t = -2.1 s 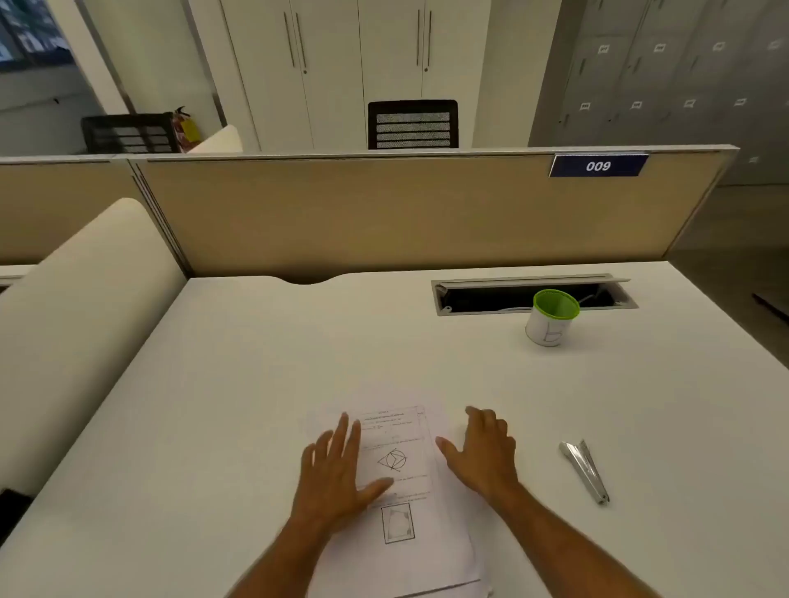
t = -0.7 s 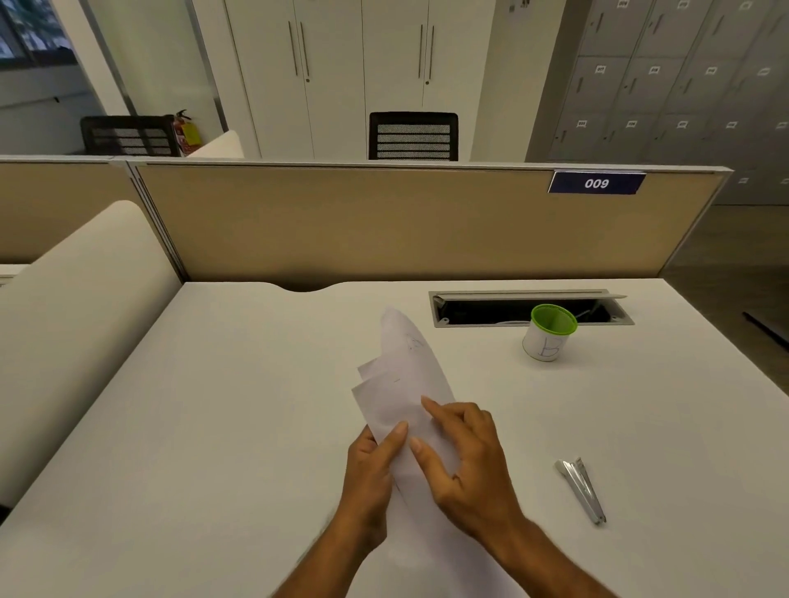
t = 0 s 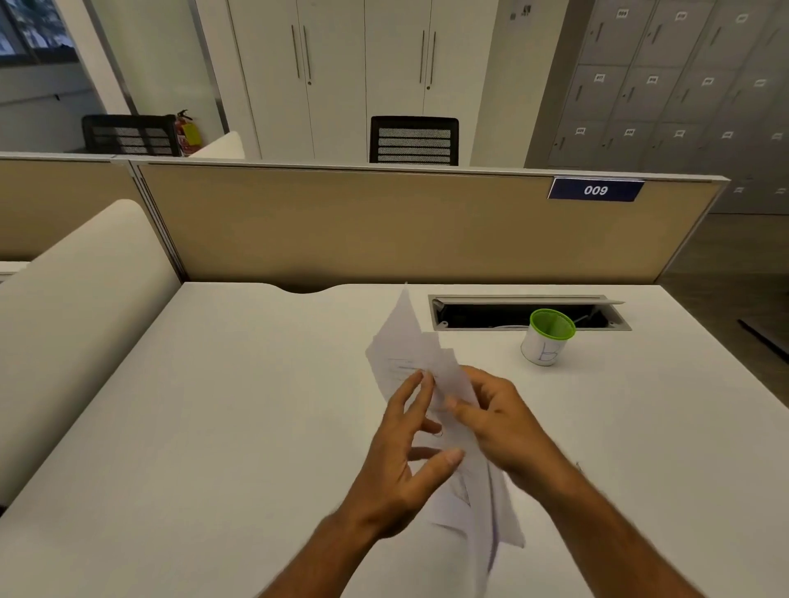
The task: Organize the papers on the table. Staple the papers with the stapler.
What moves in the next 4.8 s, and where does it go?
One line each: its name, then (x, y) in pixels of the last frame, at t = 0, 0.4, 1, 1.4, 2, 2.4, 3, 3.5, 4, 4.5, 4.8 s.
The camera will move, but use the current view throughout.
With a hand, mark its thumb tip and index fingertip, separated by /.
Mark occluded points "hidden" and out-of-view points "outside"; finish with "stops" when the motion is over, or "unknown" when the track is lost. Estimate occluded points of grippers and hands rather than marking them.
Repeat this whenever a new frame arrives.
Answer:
stack of printed white papers: (454, 444) (461, 481) (425, 521) (436, 517) (469, 527) (468, 527) (467, 532) (466, 530) (465, 532) (466, 531) (465, 538)
silver metal stapler: (583, 499) (583, 499) (583, 499) (574, 480) (498, 462) (460, 469) (442, 469) (432, 463) (426, 467) stops
left hand: (461, 444)/(433, 369) (407, 412)/(372, 337) (360, 478)/(343, 462) (369, 486)/(349, 469) (406, 509)/(365, 463) (421, 496)/(401, 473) (423, 499)/(411, 454) (432, 506)/(411, 449) (431, 505)/(402, 443) stops
right hand: (443, 391)/(430, 368) (469, 399)/(451, 386) (549, 447)/(543, 441) (555, 488)/(581, 486) (496, 468)/(505, 449) (456, 473)/(475, 478) (444, 478)/(442, 466) (436, 478)/(433, 465) (430, 484)/(427, 472) (426, 477)/(427, 466) (426, 484)/(427, 470)

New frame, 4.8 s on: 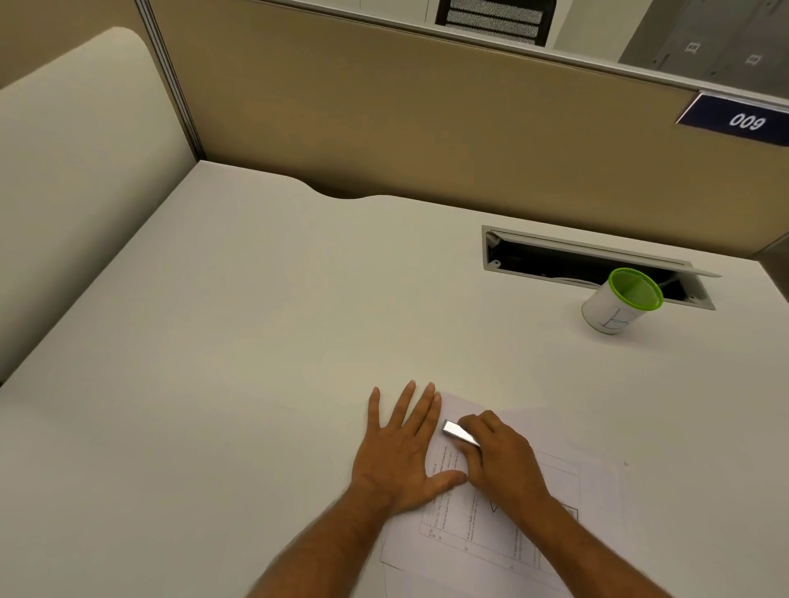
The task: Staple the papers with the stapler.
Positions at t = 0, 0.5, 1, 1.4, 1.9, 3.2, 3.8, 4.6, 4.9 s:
right hand: (457, 443)/(459, 426) (467, 425)/(470, 427) (455, 434)/(455, 424) (453, 436)/(453, 424) (450, 440)/(450, 422) (452, 439)/(453, 423) (452, 441)/(454, 426) (446, 459)/(450, 434) (446, 430)/(452, 433)

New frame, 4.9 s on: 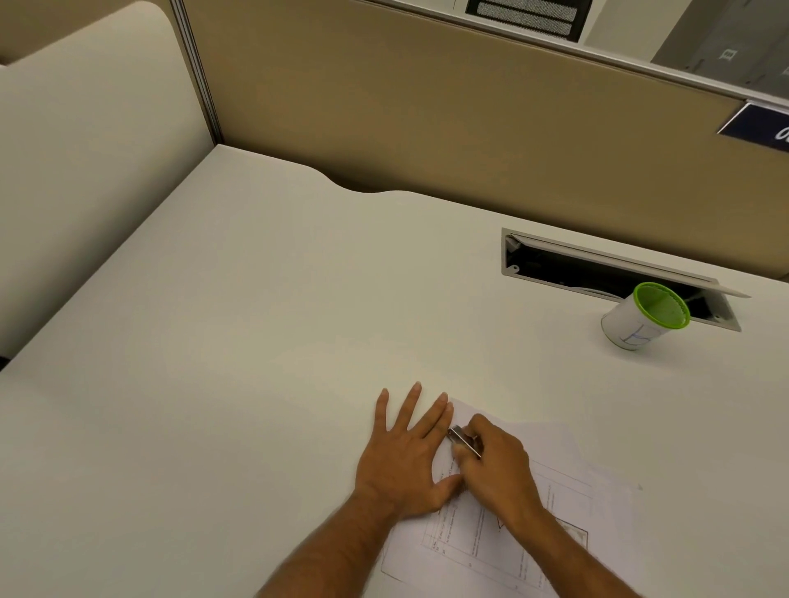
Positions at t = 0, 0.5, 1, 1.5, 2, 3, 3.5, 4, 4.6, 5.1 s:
right hand: (456, 439)/(462, 443) (468, 446)/(472, 442) (460, 443)/(466, 441) (461, 451)/(460, 447) (462, 455)/(459, 448) (466, 443)/(467, 440) (463, 439)/(467, 439) (467, 446)/(470, 436) (461, 447)/(459, 433) (457, 448)/(456, 430)

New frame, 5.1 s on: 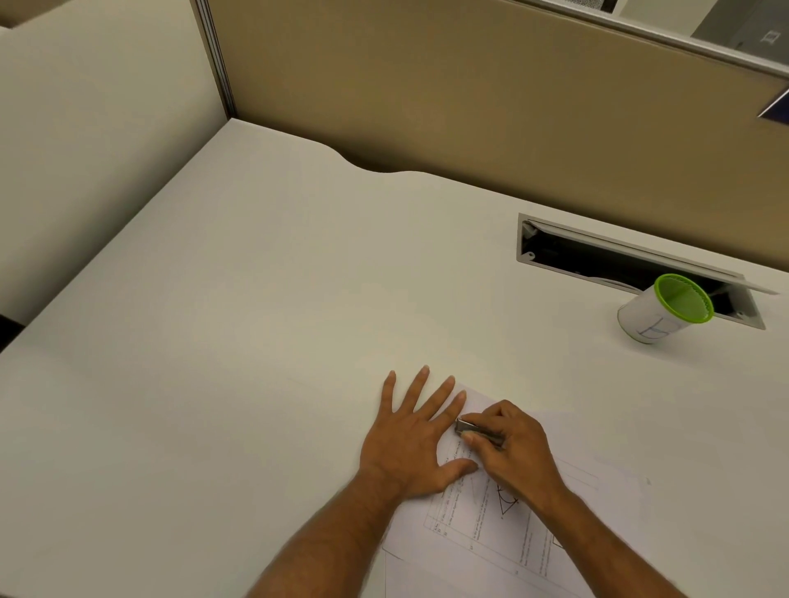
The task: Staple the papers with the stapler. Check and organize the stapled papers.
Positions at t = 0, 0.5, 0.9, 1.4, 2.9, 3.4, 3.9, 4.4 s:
silver metal stapler: (481, 433) (477, 433) (480, 430) (484, 436) (490, 428) (624, 415) (638, 417) (650, 437)
right hand: (464, 433)/(463, 415) (467, 442)/(462, 421) (471, 451)/(463, 428) (470, 442)/(464, 422) (481, 438)/(478, 415) (605, 419)/(614, 411) (602, 411)/(624, 403) (496, 458)/(506, 405)

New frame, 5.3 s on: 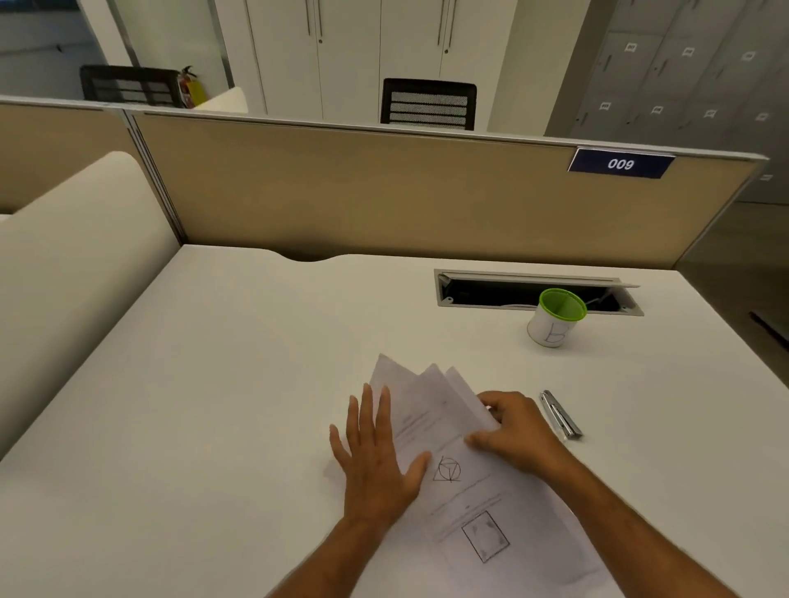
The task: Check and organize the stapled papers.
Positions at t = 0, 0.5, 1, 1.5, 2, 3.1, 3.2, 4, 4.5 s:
stack of printed white papers: (462, 481) (455, 398) (465, 436) (472, 430) (485, 442) (457, 420) (455, 413) (468, 303) (460, 310)
left hand: (432, 451)/(383, 390) (456, 376)/(450, 364) (460, 390)/(469, 372) (471, 378)/(481, 365) (478, 369)/(491, 370) (486, 356)/(473, 335) (478, 348)/(466, 327) (442, 303)/(438, 290) (437, 306)/(428, 301)
right hand: (469, 441)/(461, 412) (432, 449)/(428, 389) (483, 368)/(483, 346) (491, 371)/(492, 352) (489, 369)/(497, 359) (485, 349)/(495, 350) (499, 342)/(508, 339) (577, 295)/(573, 293) (571, 273)/(566, 283)

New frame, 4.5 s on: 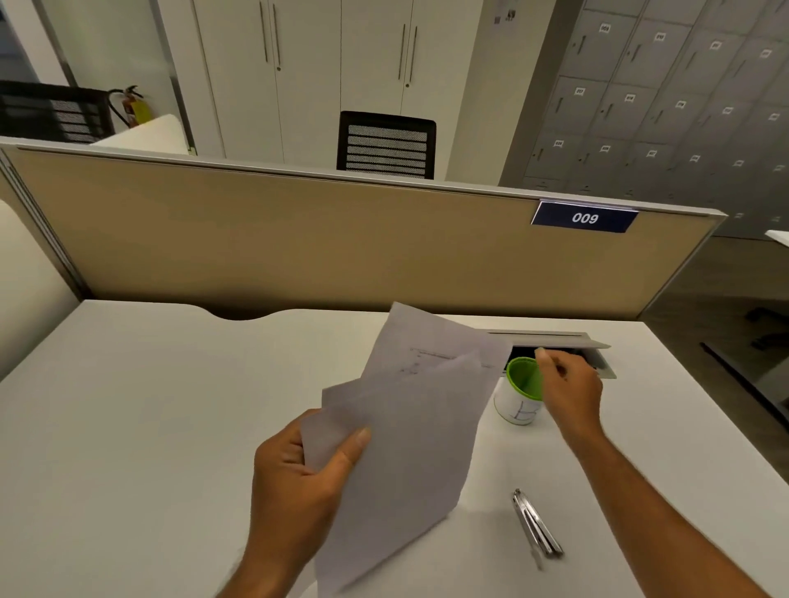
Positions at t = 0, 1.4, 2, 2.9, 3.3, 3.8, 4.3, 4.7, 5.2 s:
stack of printed white papers: (404, 444) (385, 498) (359, 472) (363, 541) (361, 547) (356, 568) (364, 566) (368, 531) (378, 527)
left hand: (374, 436)/(360, 434) (316, 502)/(304, 436) (274, 476)/(274, 453) (298, 504)/(270, 457) (297, 482)/(296, 483) (300, 503)/(286, 487) (274, 481)/(281, 481) (256, 494)/(289, 474) (264, 472)/(294, 475)
right hand: (541, 354)/(536, 364) (471, 519)/(465, 471) (438, 530)/(460, 453) (435, 507)/(452, 471) (436, 499)/(440, 499) (433, 500)/(451, 444) (440, 508)/(444, 471) (424, 513)/(430, 488) (439, 500)/(435, 489)

